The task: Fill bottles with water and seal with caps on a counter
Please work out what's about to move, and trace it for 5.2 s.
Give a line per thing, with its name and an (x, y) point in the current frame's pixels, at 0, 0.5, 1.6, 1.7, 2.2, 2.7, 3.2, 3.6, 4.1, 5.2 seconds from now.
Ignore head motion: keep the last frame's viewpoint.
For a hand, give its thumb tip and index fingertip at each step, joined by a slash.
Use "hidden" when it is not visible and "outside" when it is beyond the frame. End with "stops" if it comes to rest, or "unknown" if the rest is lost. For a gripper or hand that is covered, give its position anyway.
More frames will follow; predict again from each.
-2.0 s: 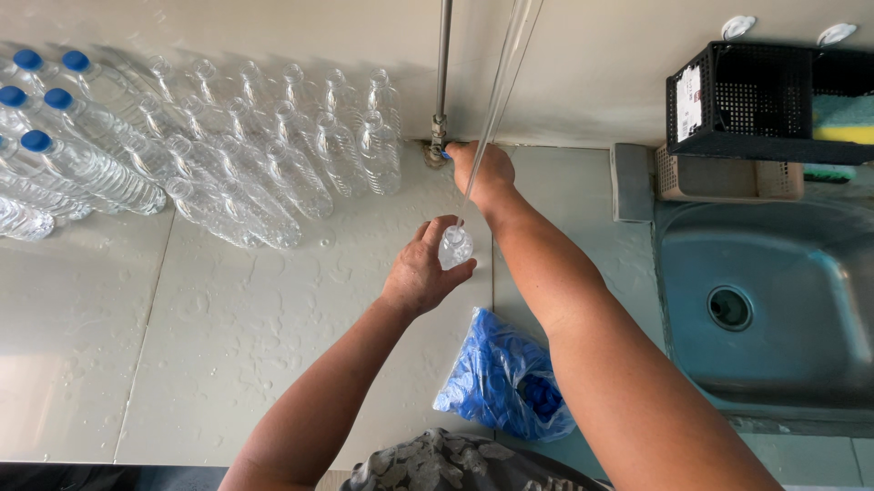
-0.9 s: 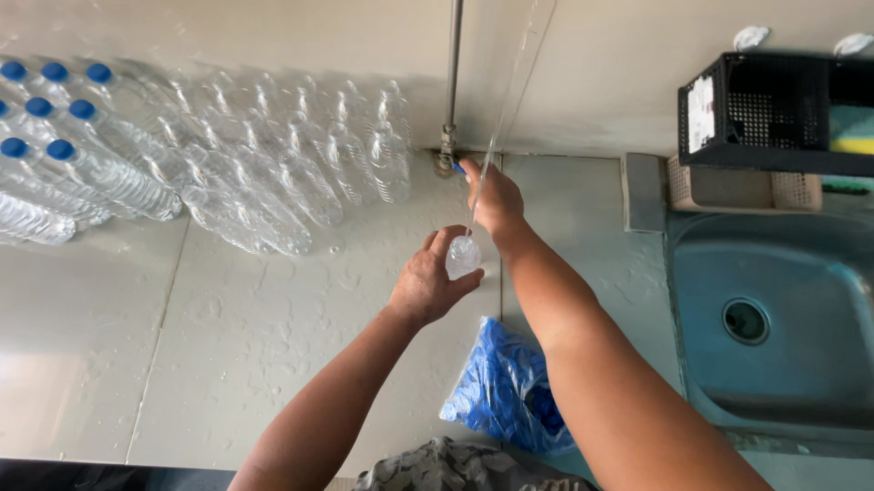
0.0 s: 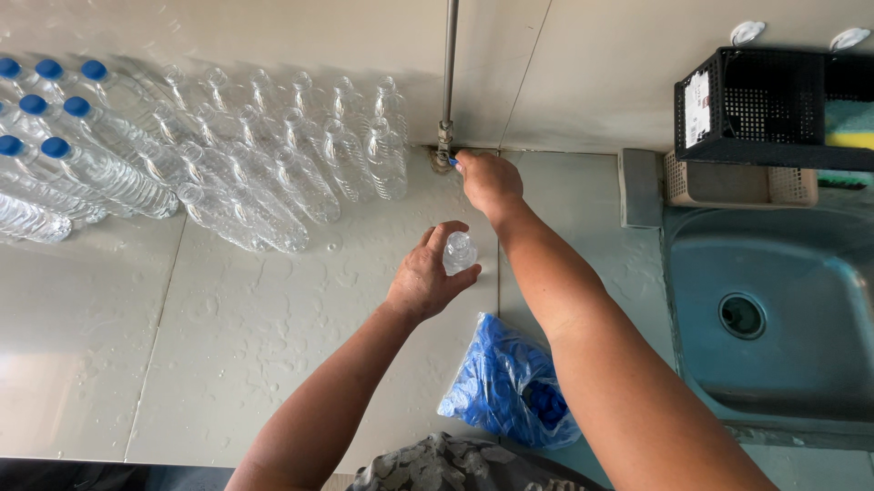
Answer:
clear plastic bottle: (459, 252) (458, 253) (466, 250) (470, 254) (449, 307) (435, 309) (440, 297) (430, 306) (377, 400) (393, 340)
blue bottle cap: hidden hidden hidden hidden hidden (483, 346) (418, 299) (404, 333) (369, 413) hidden
left hand: (477, 271)/(464, 229) (475, 271)/(463, 230) (478, 268)/(466, 225) (477, 267)/(466, 225) (464, 310)/(451, 266) (469, 324)/(442, 256) (471, 309)/(454, 266) (474, 311)/(457, 268) (365, 306)/(449, 320) (379, 322)/(381, 323)
right hand: (460, 163)/(463, 169) (460, 162)/(460, 169) (547, 305)/(553, 312) (545, 374)/(550, 379) (550, 412)/(554, 394) (497, 341)/(488, 314) (436, 303)/(449, 290) (423, 282)/(455, 280) (374, 389)/(437, 364) (431, 283)/(453, 303)

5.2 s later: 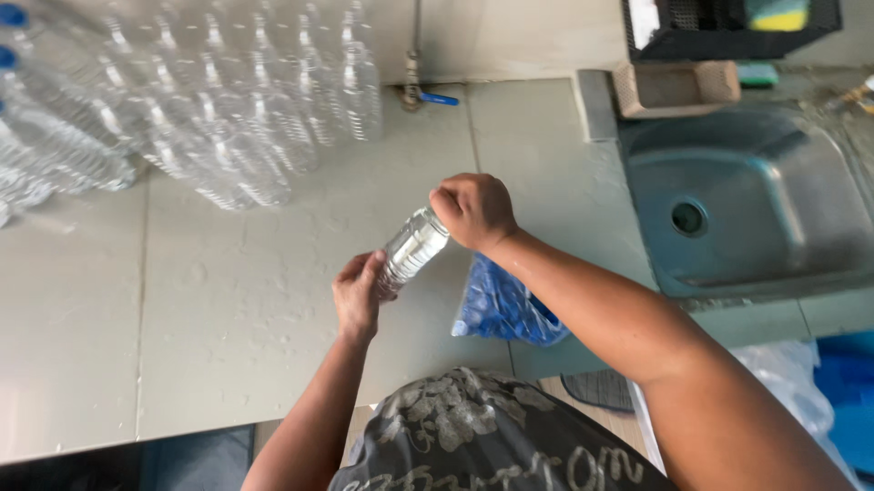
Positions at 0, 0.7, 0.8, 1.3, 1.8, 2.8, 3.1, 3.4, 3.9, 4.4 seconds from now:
clear plastic bottle: (414, 247) outside outside outside outside outside stops
clear plastic bottle: (254, 168) (254, 168) (254, 168) (254, 168) (254, 168) (254, 168) (254, 168) (254, 168) (347, 195) (453, 183)
left hand: (385, 250)/(383, 256) outside outside outside outside (33, 206)/outside (99, 227)/(88, 209) (259, 163)/(183, 140) (381, 189)/(349, 158) (482, 171)/(469, 149)
right hand: (436, 194)/(459, 211) (527, 239)/(533, 241) (574, 250)/(582, 260) (576, 261)/(586, 269) (554, 264)/(564, 274) (555, 279)/(571, 295) (590, 275)/(600, 288) (570, 235)/(577, 242) (463, 120)/(475, 98) (438, 94)/(445, 108)

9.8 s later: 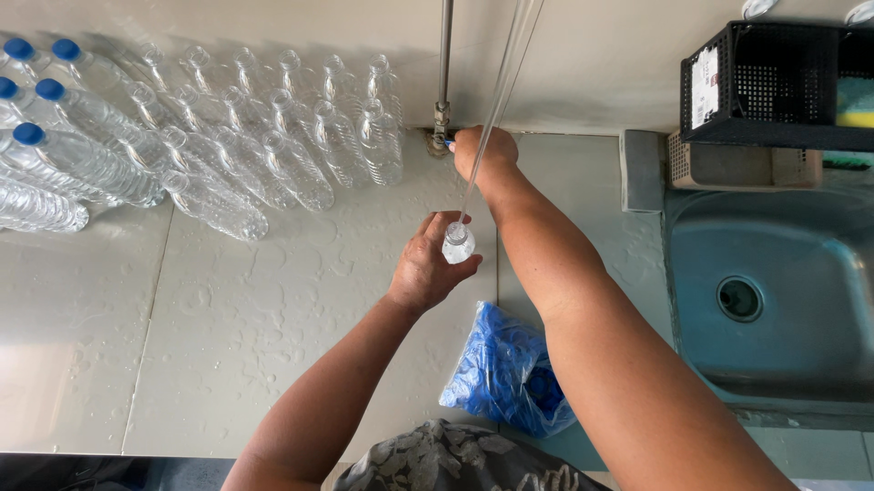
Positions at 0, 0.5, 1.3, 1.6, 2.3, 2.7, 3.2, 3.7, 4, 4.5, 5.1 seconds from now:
clear plastic bottle: (457, 243) (458, 243) (458, 243) (458, 243) (440, 238) (465, 234) (455, 237) stops
left hand: (475, 261)/(464, 220) (475, 261)/(464, 219) (476, 260)/(464, 219) (476, 260)/(464, 219) (461, 256)/(445, 211) (481, 260)/(468, 210) (479, 256)/(460, 207) (478, 258)/(461, 215) stops
right hand: (457, 145)/(467, 155) (456, 144)/(468, 155) (456, 145)/(468, 155) (457, 146)/(468, 155) (430, 140)/(435, 147) (461, 150)/(459, 150) (456, 139)/(457, 147) (452, 139)/(458, 154) (463, 146)/(464, 159) stops

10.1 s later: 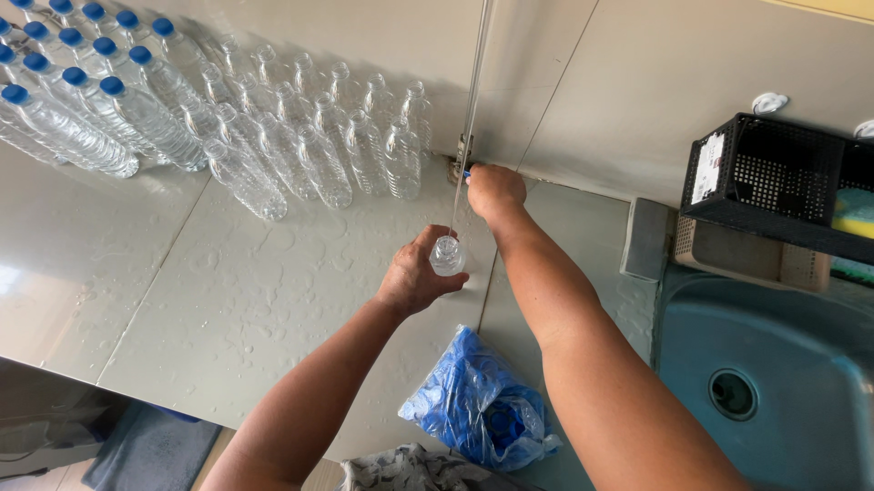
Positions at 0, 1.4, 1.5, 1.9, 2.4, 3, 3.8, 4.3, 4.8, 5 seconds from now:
blue bottle cap: hidden hidden hidden hidden hidden (437, 477) (455, 443) (441, 253) stops
blue valve lever: (467, 175) (484, 185) stops
left hand: (462, 281)/(450, 239) (468, 282)/(453, 235) (467, 285)/(451, 229) (411, 331)/(398, 292) (406, 365)/(407, 338) (443, 411)/(450, 392) (413, 368)/(414, 352) (449, 300)/(439, 230) (472, 292)/(463, 247) (468, 293)/(464, 248)
right hand: (475, 180)/(480, 185) (514, 435)/(520, 424) (521, 435)/(523, 425) (531, 451)/(534, 425) (544, 443)/(540, 429) (519, 436)/(524, 428) (443, 459)/(450, 437) (443, 263)/(437, 233) (447, 265)/(458, 249) (435, 269)/(448, 247)

